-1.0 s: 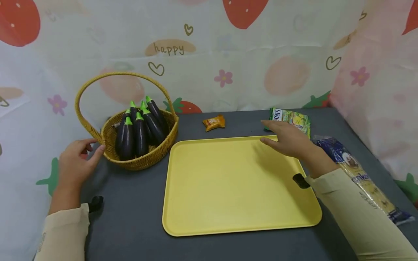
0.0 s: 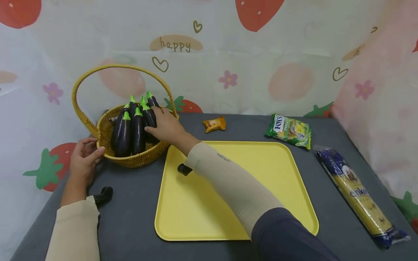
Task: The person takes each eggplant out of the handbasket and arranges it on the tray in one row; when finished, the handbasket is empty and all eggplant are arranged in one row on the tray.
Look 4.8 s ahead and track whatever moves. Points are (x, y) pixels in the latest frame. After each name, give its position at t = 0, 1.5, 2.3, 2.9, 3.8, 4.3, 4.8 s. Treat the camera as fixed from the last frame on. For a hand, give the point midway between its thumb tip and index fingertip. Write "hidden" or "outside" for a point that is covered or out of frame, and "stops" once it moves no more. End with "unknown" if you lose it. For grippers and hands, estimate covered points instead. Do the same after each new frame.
dark eggplant with green stem: (150, 122) (175, 164) (168, 172) stops
dark eggplant with green stem: (138, 133) (138, 133) (138, 133) (138, 132) (139, 119) (191, 142) (189, 163)
right hand: (151, 118) (177, 150) (165, 135) (141, 124) (148, 111) (192, 128) (189, 145)

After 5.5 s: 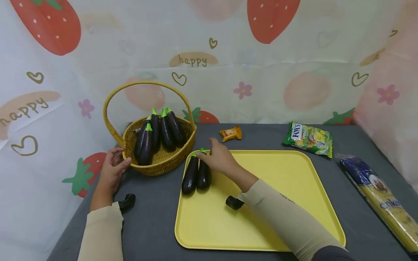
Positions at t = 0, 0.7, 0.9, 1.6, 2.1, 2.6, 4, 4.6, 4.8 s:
dark eggplant with green stem: (146, 146) (144, 146) (145, 145) (195, 142) (223, 153) (224, 169) (224, 180) stops
right hand: (199, 145) (151, 135) (150, 137) (195, 131) (219, 141) (219, 157) (173, 128) (172, 129) (170, 124)

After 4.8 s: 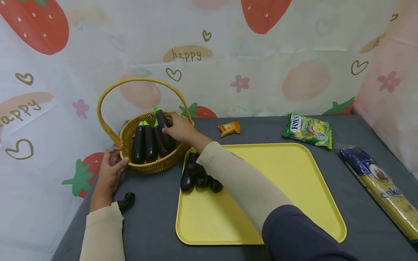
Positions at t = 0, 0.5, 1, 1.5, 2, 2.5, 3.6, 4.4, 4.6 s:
dark eggplant with green stem: (165, 127) (184, 137) (221, 148) (233, 162) (232, 167) (232, 171) stops
dark eggplant with green stem: (161, 141) (161, 141) (161, 141) (161, 141) (161, 141) (161, 141) (160, 138) (185, 134) (202, 140)
right hand: (167, 122) (186, 131) (220, 141) (232, 153) (231, 158) (226, 147) (162, 133) (183, 130) (200, 133)

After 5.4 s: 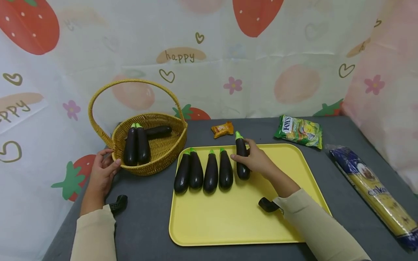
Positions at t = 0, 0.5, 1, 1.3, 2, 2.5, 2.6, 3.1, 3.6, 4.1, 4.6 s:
dark eggplant with green stem: (242, 157) (238, 166) stops
dark eggplant with green stem: (143, 145) (143, 145) (143, 145) (143, 145) (143, 145) (143, 142) (142, 142) (147, 134) (179, 136) (231, 144) (251, 160)
right hand: (234, 145) (233, 150) (235, 153) (235, 149) (160, 133) (146, 137) (146, 138) (150, 132) (179, 133) (227, 140) (246, 153)

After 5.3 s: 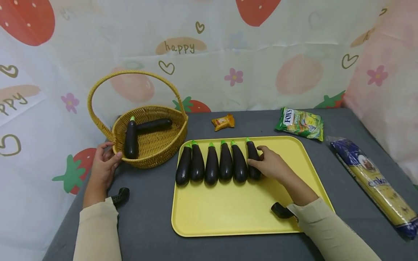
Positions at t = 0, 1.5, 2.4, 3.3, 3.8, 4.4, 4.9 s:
dark eggplant with green stem: (131, 139) (130, 140) (165, 126) (253, 138) (268, 153) (271, 158) (270, 153)
right hand: (248, 151) (135, 137) (163, 125) (244, 130) (258, 145) (260, 150) (259, 141)

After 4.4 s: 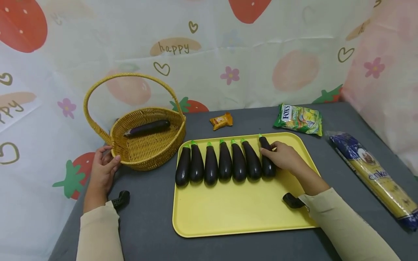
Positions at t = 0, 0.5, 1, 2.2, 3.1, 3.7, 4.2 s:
purple eggplant with pale stem: (148, 128) (148, 128) (148, 128) (147, 135) (169, 125) (221, 125) (266, 131)
right hand: (259, 148) (257, 139) (189, 125) (153, 130) (171, 123) (219, 127) (260, 130)

